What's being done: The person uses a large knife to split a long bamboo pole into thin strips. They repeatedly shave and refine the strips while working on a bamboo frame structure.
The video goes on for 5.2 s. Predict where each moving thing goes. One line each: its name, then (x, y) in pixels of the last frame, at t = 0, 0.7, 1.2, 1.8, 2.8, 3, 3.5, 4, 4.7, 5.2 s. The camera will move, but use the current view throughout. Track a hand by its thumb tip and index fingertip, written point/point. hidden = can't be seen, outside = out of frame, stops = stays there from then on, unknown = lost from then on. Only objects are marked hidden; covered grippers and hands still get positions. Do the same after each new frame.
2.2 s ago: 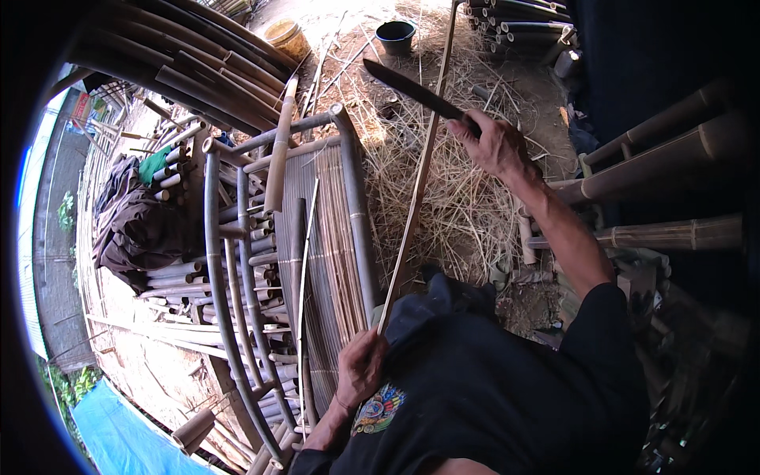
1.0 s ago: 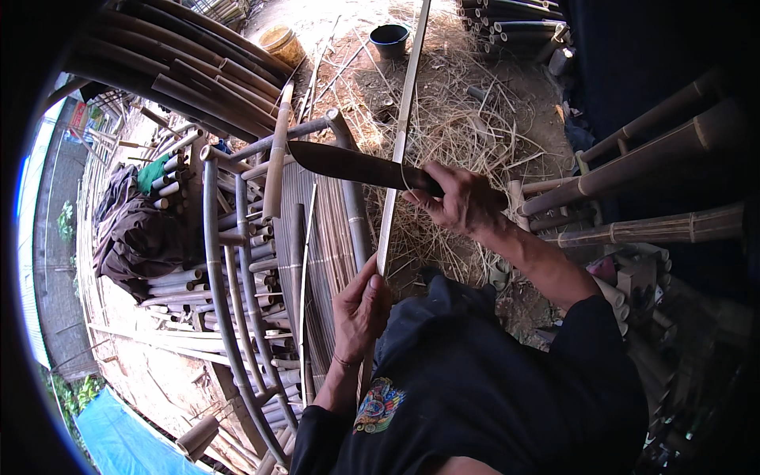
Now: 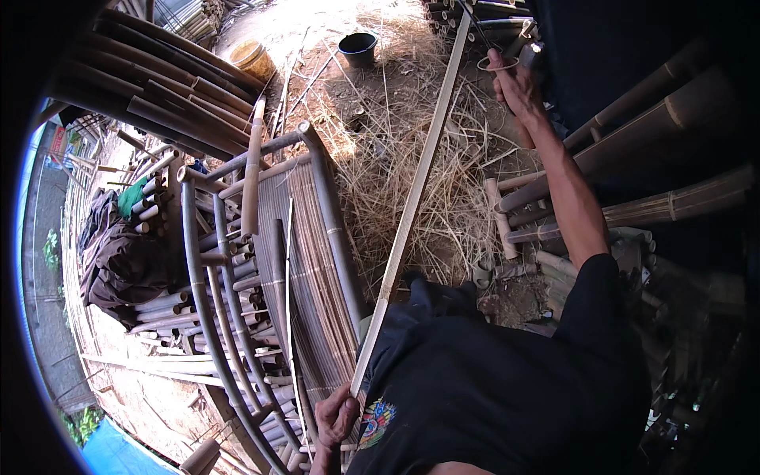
large knife: (482, 36) (330, 218) (358, 119) (352, 225) (388, 120) (343, 145) (342, 237) (347, 230) (360, 197) (365, 161)
long bamboo strip: (410, 211) (340, 184) (363, 196) (367, 191) (370, 218) (350, 204) (350, 208) (360, 207) (367, 219) (370, 220)
left hand: (353, 397)/(356, 382) (343, 233)/(357, 226) (356, 294)/(370, 281) (365, 293)/(378, 296) (367, 294)/(376, 282) (352, 264)/(361, 251) (355, 281)/(351, 263) (362, 290)/(358, 271) (365, 306)/(360, 284) (366, 315)/(361, 292)
right hand: (485, 57)/(483, 74) (364, 230)/(382, 196) (391, 154)/(413, 149) (387, 215)/(401, 190) (372, 146)/(375, 157) (364, 186)/(381, 185) (368, 222)/(390, 204) (372, 248)/(392, 223) (383, 216)/(404, 200) (391, 192)/(413, 185)

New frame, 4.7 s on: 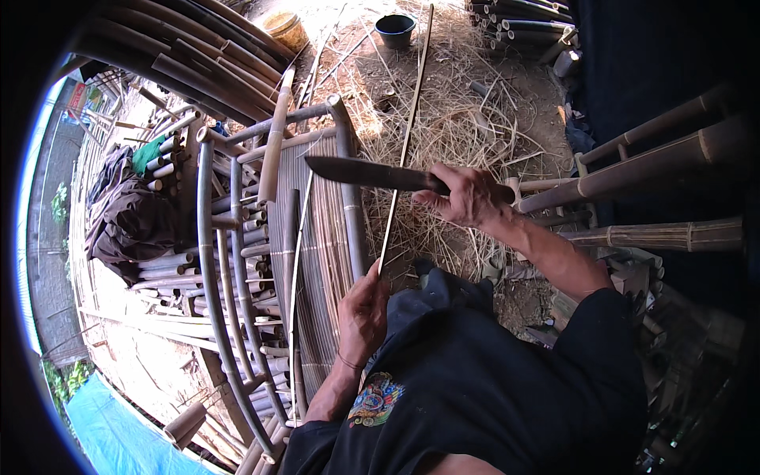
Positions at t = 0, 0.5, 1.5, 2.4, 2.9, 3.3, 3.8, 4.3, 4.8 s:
large knife: (392, 177) (401, 140) (482, 55) (396, 146) (464, 61) (514, 43) (405, 141) (439, 107) (550, 55)
long bamboo strip: (395, 199) (398, 201) (387, 223) (402, 190) (419, 194) (399, 195) (419, 189) (420, 209) (407, 231)
left hand: (381, 288)/(379, 266) (381, 297)/(379, 273) (354, 336)/(356, 316) (385, 276)/(387, 252) (374, 334)/(380, 309) (359, 337)/(375, 316) (391, 257)/(409, 234) (376, 326)/(395, 305) (351, 385)/(370, 367)
right hand: (413, 199)/(435, 186) (425, 176)/(446, 172) (500, 84)/(509, 98) (427, 175)/(443, 170) (484, 97)/(494, 107) (523, 63)/(523, 84) (443, 168)/(462, 153) (470, 133)/(486, 131) (548, 76)/(550, 93)

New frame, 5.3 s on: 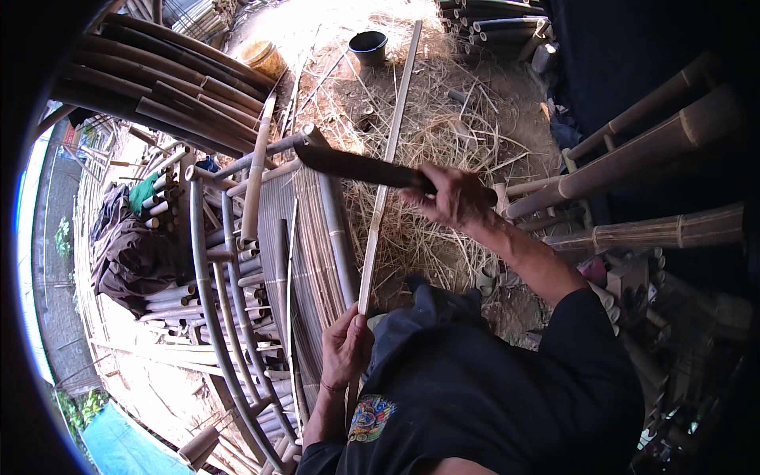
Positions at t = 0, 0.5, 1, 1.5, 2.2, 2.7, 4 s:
large knife: (380, 172) (379, 111) (413, 116) (271, 293) (242, 238) (246, 229) (274, 325)
long bamboo strip: (376, 220) (363, 249) (203, 295) (220, 403) (229, 331) (233, 319) (298, 377)
left hand: (359, 315)/(371, 300) (326, 394)/(339, 384) (231, 407)/(233, 396) unknown
right hand: (405, 193)/(427, 182) (405, 145)/(430, 143) (403, 126)/(419, 143) (274, 306)/(290, 304) (242, 247)/(249, 244) (246, 236)/(253, 236) (276, 317)/(273, 319)

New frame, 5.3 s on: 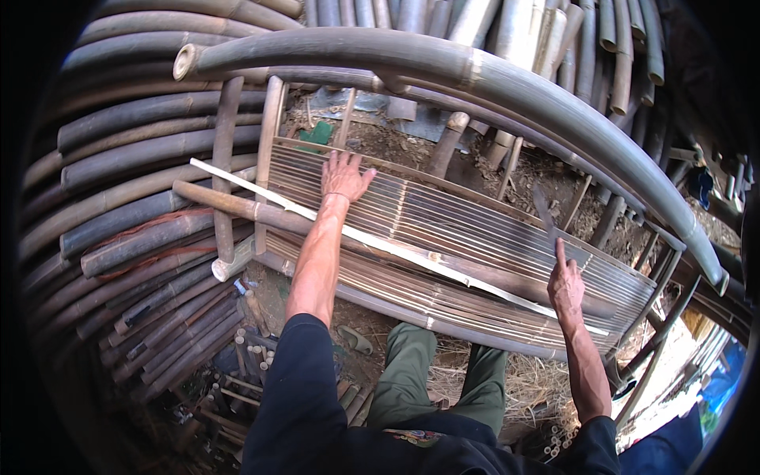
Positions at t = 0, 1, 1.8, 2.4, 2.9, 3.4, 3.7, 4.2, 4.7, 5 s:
large knife: (552, 232) (620, 291) (523, 369) (497, 455) outside outside (494, 472) (484, 437) (484, 473) outside
long bamboo strip: (404, 253) (404, 253) (465, 290) (364, 425) outside outside outside outside outside outside
left hand: (373, 172)/(356, 154) (468, 220)/(472, 190) (429, 281)/(437, 277) unknown
right hand: (560, 267)/(562, 240) (622, 288)/(618, 296) (503, 400)/(525, 385) (471, 468)/(477, 456) outside/(480, 473) outside (471, 474)/(465, 470) (466, 440)/(458, 442) outside/(485, 464) outside

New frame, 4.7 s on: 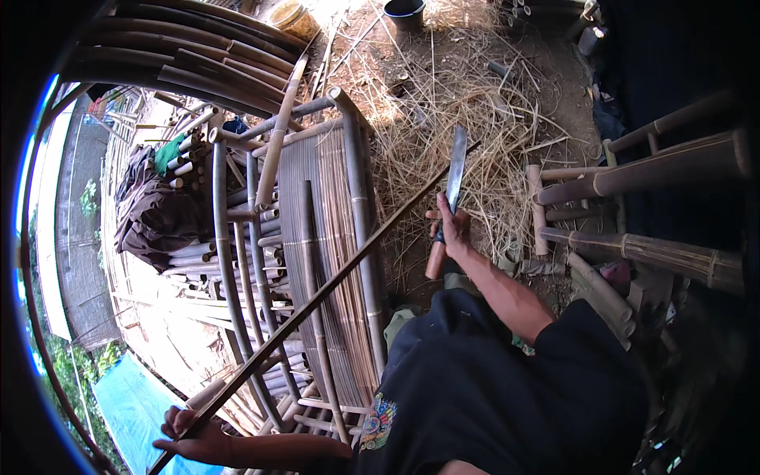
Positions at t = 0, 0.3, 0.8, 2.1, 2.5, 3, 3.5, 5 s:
large knife: (452, 192) (448, 168) (400, 138) (356, 165) (365, 171) (461, 61) (334, 289) (368, 129)
long bamboo strip: (327, 291) (355, 287) (375, 238) (374, 234) (384, 243) (399, 248) (350, 232) (379, 252)
left hand: (154, 441)/(174, 437) (264, 399)/(272, 393) (357, 274)/(376, 266) (365, 354)/(362, 340) (368, 368)/(364, 350) (362, 402)/(361, 389) (334, 289)/(339, 264) (364, 378)/(364, 347)
right hand: (439, 195)/(438, 205) (429, 170)/(428, 180) (381, 157)/(388, 173) (388, 190)/(415, 174) (395, 203)/(419, 179) (477, 85)/(495, 89) (362, 299)/(382, 261) (403, 164)/(426, 145)

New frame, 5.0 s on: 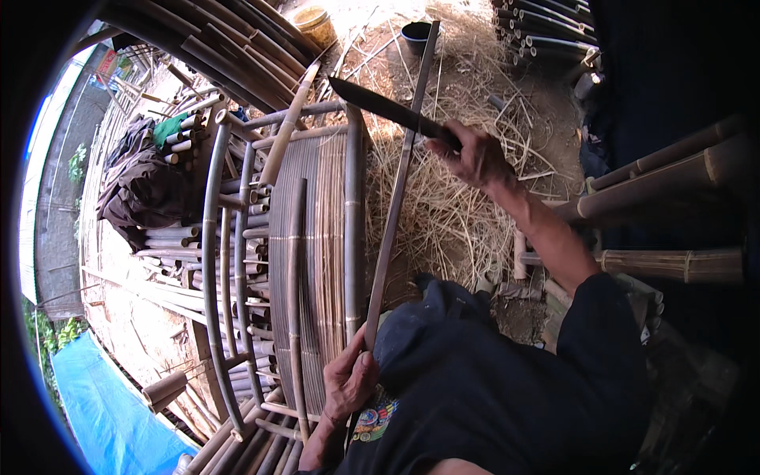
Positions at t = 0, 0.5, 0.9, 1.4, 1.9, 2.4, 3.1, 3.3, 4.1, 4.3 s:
large knife: (401, 115) (519, 54) (339, 248) (378, 116) (417, 81) (451, 38) (385, 125) (391, 115) (428, 78) (484, 49)
long bamboo strip: (389, 232) (384, 232) (352, 209) (385, 226) (404, 228) (375, 222) (386, 214) (389, 213) (405, 218) (415, 241)
left hand: (369, 352)/(367, 324) (348, 393)/(361, 376) (332, 259)/(356, 264) (360, 325)/(376, 301) (358, 370)/(377, 348) (345, 359)/(367, 354) (374, 291)/(371, 265) (375, 309)/(371, 281) (376, 365)/(374, 338) (370, 408)/(371, 384)
right hand: (431, 146)/(446, 139) (511, 47)/(515, 73) (371, 269)/(386, 228) (409, 146)/(431, 143) (441, 111)/(458, 114) (471, 68)/(474, 85) (408, 170)/(430, 165) (418, 154)/(435, 149) (449, 109)/(457, 112) (493, 72)/(495, 87)

